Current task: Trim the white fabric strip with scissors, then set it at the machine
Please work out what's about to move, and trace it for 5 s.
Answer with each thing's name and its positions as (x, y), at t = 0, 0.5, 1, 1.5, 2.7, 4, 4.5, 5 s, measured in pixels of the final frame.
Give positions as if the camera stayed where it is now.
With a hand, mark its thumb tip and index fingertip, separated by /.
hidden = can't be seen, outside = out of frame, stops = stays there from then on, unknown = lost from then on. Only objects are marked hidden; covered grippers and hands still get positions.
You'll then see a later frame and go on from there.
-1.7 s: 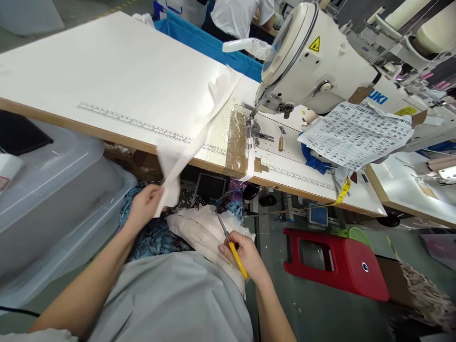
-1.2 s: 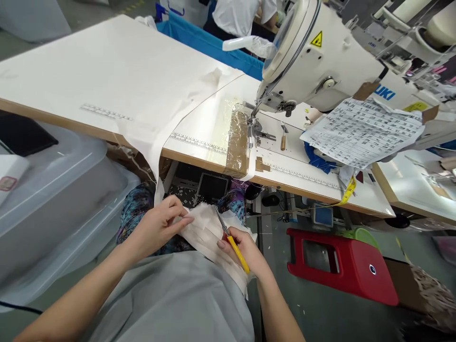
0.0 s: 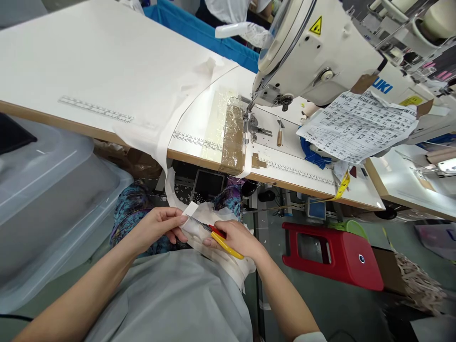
scissors with yellow and red handles: (215, 234) (214, 233) (213, 234) (221, 235) (225, 243) (201, 235) (199, 234) (215, 236)
white fabric strip: (162, 144) (162, 143) (162, 144) (164, 125) (206, 237) (199, 241) (196, 242) (204, 238)
left hand: (194, 217)/(187, 228) (194, 219)/(187, 230) (196, 220)/(188, 232) (190, 156)/(184, 147) (183, 225)/(183, 232) (173, 225)/(172, 235) (174, 226)/(170, 238) (183, 206)/(194, 202)
right hand: (201, 243)/(224, 239) (200, 244)/(221, 238) (200, 239)/(219, 240) (210, 235)/(216, 238) (216, 255)/(231, 254) (190, 246)/(209, 239) (189, 244)/(206, 236) (201, 239)/(221, 241)

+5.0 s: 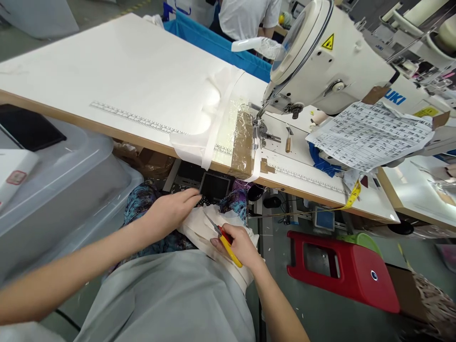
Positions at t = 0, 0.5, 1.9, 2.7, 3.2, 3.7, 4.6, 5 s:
scissors with yellow and red handles: (222, 237) (236, 239) (221, 240) (226, 238) hidden hidden (212, 236) (210, 236)
white fabric strip: (212, 133) (187, 146) (185, 145) (185, 139) (204, 187) (223, 238) (209, 244) (206, 243)
white fabric strip: hidden hidden hidden hidden hidden (208, 129) (204, 142) (203, 144)
left hand: (193, 206)/(203, 203) (186, 214)/(176, 222) (205, 221)/(194, 232) (215, 190)/(209, 192) unknown
right hand: (209, 240)/(227, 242) (221, 243)/(236, 249) (209, 249)/(230, 247) (214, 241)/(222, 243) unknown

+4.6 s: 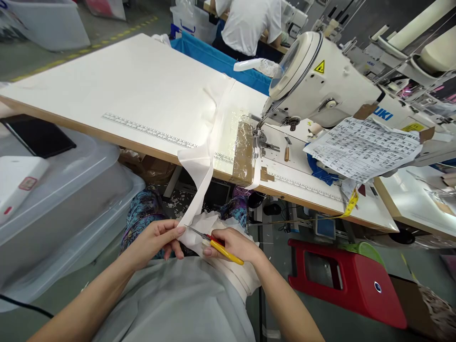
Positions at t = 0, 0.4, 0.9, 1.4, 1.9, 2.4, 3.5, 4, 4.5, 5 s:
scissors with yellow and red handles: (214, 243) (212, 243) (207, 240) (221, 247) (236, 244) (230, 247) (215, 245) (218, 236) (316, 278) (289, 287)
white fabric strip: (208, 152) (208, 154) (206, 155) (213, 137) (166, 143) (180, 152) (179, 155) (180, 156) (196, 199) (221, 249)
left hand: (189, 228)/(186, 239) (189, 229)/(182, 241) (188, 230)/(181, 242) (184, 192)/(181, 179) (159, 216)/(155, 215) (205, 230)/(197, 239) (197, 228)/(190, 240) (213, 222)/(207, 229) (223, 122)/(212, 127) (187, 224)/(184, 228)
right hand: (201, 254)/(222, 247) (204, 251)/(223, 245) (199, 250)/(217, 244) (209, 252)/(228, 251) (221, 251)/(232, 254) (217, 257)/(232, 257) (203, 253)/(223, 250) (208, 242)/(219, 242) (295, 272)/(293, 281) (272, 289)/(283, 296)

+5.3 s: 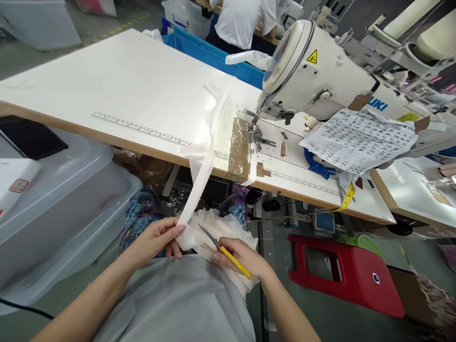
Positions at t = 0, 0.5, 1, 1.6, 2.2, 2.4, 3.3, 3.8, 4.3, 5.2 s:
scissors with yellow and red handles: (222, 248) (208, 239) (206, 238) (199, 235) (201, 237) (201, 238) (207, 237) (207, 238) stops
white fabric strip: (211, 249) (204, 246) (200, 243) (195, 243) stops
white fabric strip: (208, 150) (208, 151) (206, 151) (206, 151) (205, 151) (206, 150) (211, 138) stops
left hand: (189, 227)/(187, 234) (184, 227)/(181, 236) (183, 226)/(180, 237) (181, 226)/(178, 236) (184, 227)/(180, 238) (184, 229)/(178, 239) (184, 229)/(182, 237) (183, 230)/(181, 239) stops
right hand: (211, 261)/(228, 258) (201, 248)/(217, 243) (196, 247)/(215, 244) (187, 249)/(207, 239) (190, 246)/(210, 244) (190, 251)/(209, 244) (198, 244)/(216, 239) (198, 246)/(214, 241) stops

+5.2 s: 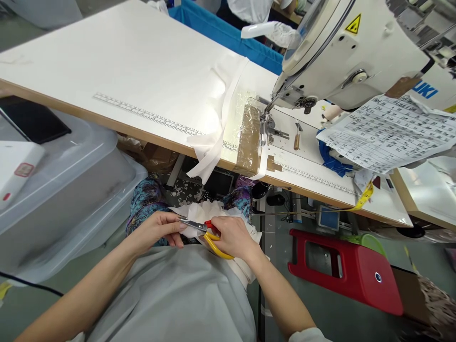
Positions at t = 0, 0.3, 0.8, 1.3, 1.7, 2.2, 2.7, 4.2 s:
scissors with yellow and red handles: (208, 232) (218, 230) (242, 237) (231, 234) (223, 236) (218, 236) (214, 235) (310, 301)
white fabric strip: (201, 236) (209, 237) (215, 236) hidden hidden hidden hidden hidden
white fabric strip: (219, 127) (219, 127) (180, 134) (130, 126) (143, 129) (142, 127) (141, 128) (230, 255)
left hand: (191, 224)/(186, 233) (187, 208)/(187, 203) (160, 185)/(158, 186) (199, 223)/(192, 230) (202, 218)/(198, 227) (198, 214)/(191, 226) (195, 215)/(187, 227) (185, 212)/(181, 215)
right hand: (202, 235)/(215, 234) (210, 233)/(225, 236) (230, 238)/(240, 243) (217, 241)/(231, 244) (212, 246)/(227, 245) (206, 243)/(226, 242) (201, 242)/(223, 242) (300, 304)/(309, 311)

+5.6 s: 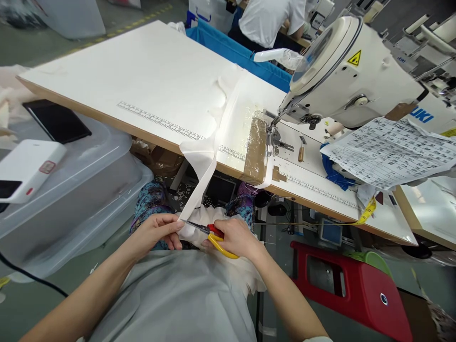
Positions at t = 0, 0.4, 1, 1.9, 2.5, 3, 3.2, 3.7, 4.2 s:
scissors with yellow and red handles: (212, 234) (209, 233) (233, 248) (221, 246) (217, 242) (215, 238) (219, 234) (285, 271) (320, 320)
white fabric strip: (212, 148) (218, 138) (206, 140) (181, 147) (179, 147) (180, 147) (180, 146) (192, 192) (234, 254)
right hand: (201, 244)/(220, 240) (202, 242)/(219, 240) (220, 254)/(235, 256) (211, 255)/(227, 255) (208, 251)/(227, 252) (203, 247)/(223, 246) (205, 242)/(218, 241) (264, 259)/(262, 260) (306, 320)/(314, 329)

